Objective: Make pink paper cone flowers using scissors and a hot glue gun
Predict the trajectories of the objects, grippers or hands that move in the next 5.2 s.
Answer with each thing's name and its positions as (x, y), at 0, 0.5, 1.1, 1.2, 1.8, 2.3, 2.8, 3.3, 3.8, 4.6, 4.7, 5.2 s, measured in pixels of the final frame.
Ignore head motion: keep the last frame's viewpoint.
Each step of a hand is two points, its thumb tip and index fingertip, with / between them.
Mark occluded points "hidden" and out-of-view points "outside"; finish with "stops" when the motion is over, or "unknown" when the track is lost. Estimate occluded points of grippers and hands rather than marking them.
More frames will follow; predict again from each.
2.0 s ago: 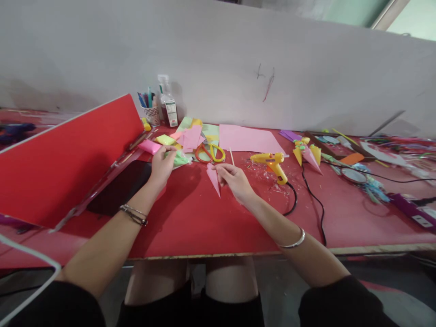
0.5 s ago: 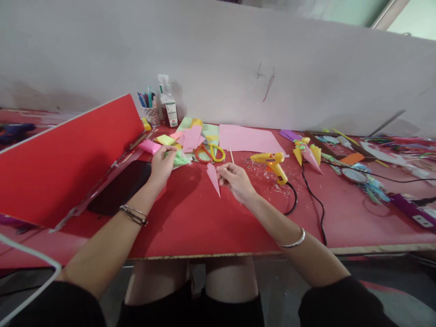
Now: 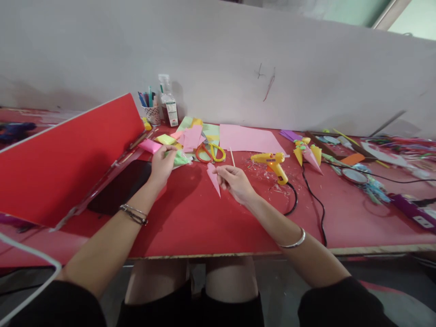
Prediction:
small green clay ball: hidden hidden (222, 174) (220, 173) hidden hidden (218, 171) (216, 169) (219, 169) (212, 172) hidden hidden

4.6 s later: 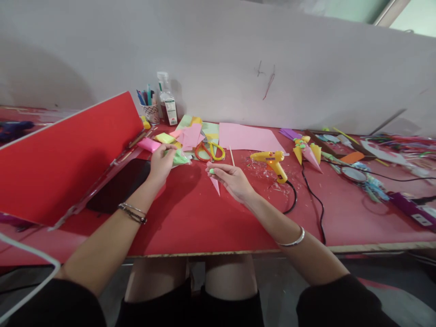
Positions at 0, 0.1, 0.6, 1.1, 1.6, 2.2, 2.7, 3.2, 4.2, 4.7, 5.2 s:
pink paper cone: (215, 183) (215, 183) (215, 183) (215, 183) (215, 183) (215, 183) (215, 183) (210, 173) (214, 167) (212, 155) (204, 173)
small green clay ball: (211, 171) hidden hidden hidden hidden hidden hidden (229, 160) (229, 161) (225, 164) (220, 168)
left hand: (174, 151)/(177, 150) (174, 151)/(177, 150) (174, 151)/(176, 150) (175, 151)/(176, 150) (175, 151)/(176, 150) (176, 152)/(178, 151) (196, 161)/(195, 153) (217, 188)/(215, 180) (207, 168)/(202, 175) (201, 159)/(195, 168) (214, 182)/(213, 176)
right hand: (213, 169)/(209, 167) (211, 172)/(210, 169) (211, 171)/(215, 177) (215, 166)/(211, 166) (216, 167)/(213, 162) (217, 167)/(215, 161) (217, 166)/(216, 164) (231, 157)/(224, 158) (224, 163)/(222, 158) (229, 158)/(227, 155) (212, 173)/(209, 168)

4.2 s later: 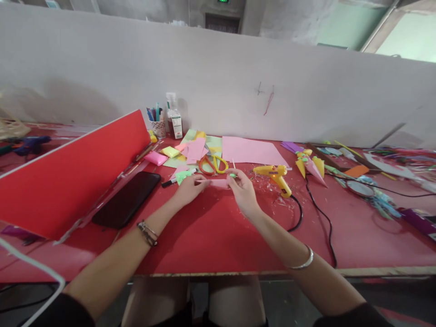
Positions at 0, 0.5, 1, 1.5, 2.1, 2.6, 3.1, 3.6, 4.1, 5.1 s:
pink paper cone: (219, 183) (218, 173) (209, 189) (205, 183) stops
small green clay ball: (232, 175) (228, 179) (224, 182) (225, 175) (221, 176) (220, 177) (225, 174) (224, 174) (222, 170) (220, 170)
left hand: (210, 181)/(206, 189) (205, 173)/(199, 182) (217, 196)/(216, 190) (213, 188)/(212, 179) (213, 189)/(210, 183) (212, 189)/(210, 184) (213, 191)/(216, 177) (209, 189)/(215, 181) (214, 189)/(212, 192) (213, 188)/(208, 192)
right hand: (228, 177)/(225, 172) (232, 172)/(231, 169) (216, 188)/(213, 183) (224, 177)/(221, 171) (220, 180)/(218, 173) (220, 181)/(219, 175) (225, 176)/(224, 171) (225, 177)/(221, 170) (236, 172)/(225, 161) (231, 176)/(225, 158)

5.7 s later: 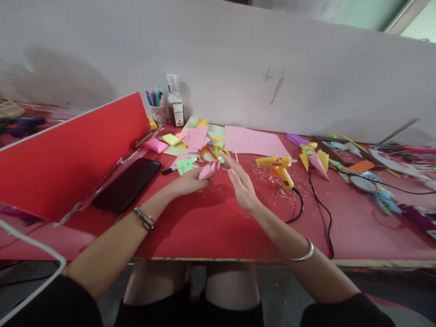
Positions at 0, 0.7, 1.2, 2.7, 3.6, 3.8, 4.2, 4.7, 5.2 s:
pink paper cone: (209, 170) (209, 171) (211, 172) (212, 177) (210, 183) (209, 185) (210, 185) (212, 183) (214, 182)
small green clay ball: (221, 160) (220, 159) (222, 162) (227, 170) (222, 176) (222, 176) (223, 176) (224, 175) (228, 162)
left hand: (213, 185)/(208, 180) (215, 184)/(206, 183) (217, 186)/(208, 186) (216, 188)/(216, 186) (211, 200)/(206, 193) (212, 202)/(206, 193) (212, 203)/(208, 194) (213, 202)/(207, 195) (221, 192)/(218, 204)
right hand: (228, 170)/(218, 153) (226, 171)/(216, 153) (227, 170)/(218, 151) (222, 171)/(215, 166) (219, 185)/(213, 172) (219, 184)/(213, 173) (220, 182)/(215, 173) (220, 183)/(214, 166) (218, 175)/(214, 181)

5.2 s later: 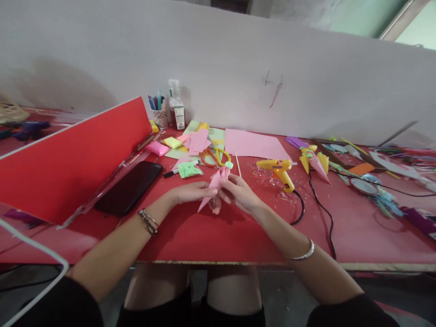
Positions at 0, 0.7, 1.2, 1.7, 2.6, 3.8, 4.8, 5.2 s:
pink paper cone: (215, 185) (219, 197) (214, 195) stops
small green clay ball: (229, 165) (220, 178) stops
green clay packet: (189, 169) (194, 173) (196, 170) (210, 171) (212, 177) (183, 168) stops
left hand: (222, 195)/(219, 207) (198, 176)/(193, 168) (202, 174)/(196, 159) (217, 177)/(215, 155) (218, 181)/(223, 159) (219, 174)/(219, 168) (220, 176)/(216, 181) (221, 177)/(217, 183)
right hand: (220, 178)/(216, 184) (216, 182)/(232, 193) (224, 175)/(225, 183) (220, 177)/(216, 171) (219, 179)/(213, 178) (221, 175)/(215, 167) (218, 180)/(211, 172) (221, 178)/(218, 179)

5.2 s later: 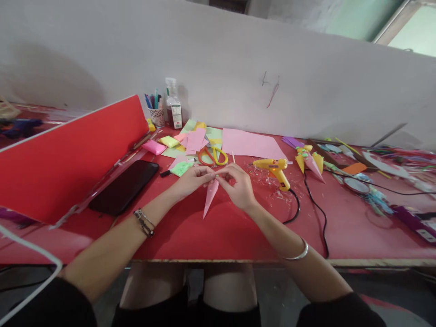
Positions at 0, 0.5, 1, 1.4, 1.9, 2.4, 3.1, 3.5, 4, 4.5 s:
left hand: (217, 176)/(214, 182) (205, 159)/(196, 173) (212, 171)/(213, 175) (206, 160)/(198, 178) (209, 166)/(211, 168) (207, 161)/(208, 168) (203, 156)/(195, 173) (203, 158)/(198, 172) (205, 160)/(204, 170) (201, 165)/(207, 173)
right hand: (217, 177)/(214, 178) (224, 170)/(220, 173) (228, 165)/(227, 174) (225, 169)/(224, 167) (228, 165)/(226, 169) (232, 164)/(229, 161) (227, 166)/(225, 170) (226, 168)/(224, 165) (226, 167)/(228, 172) (225, 168)/(226, 165)

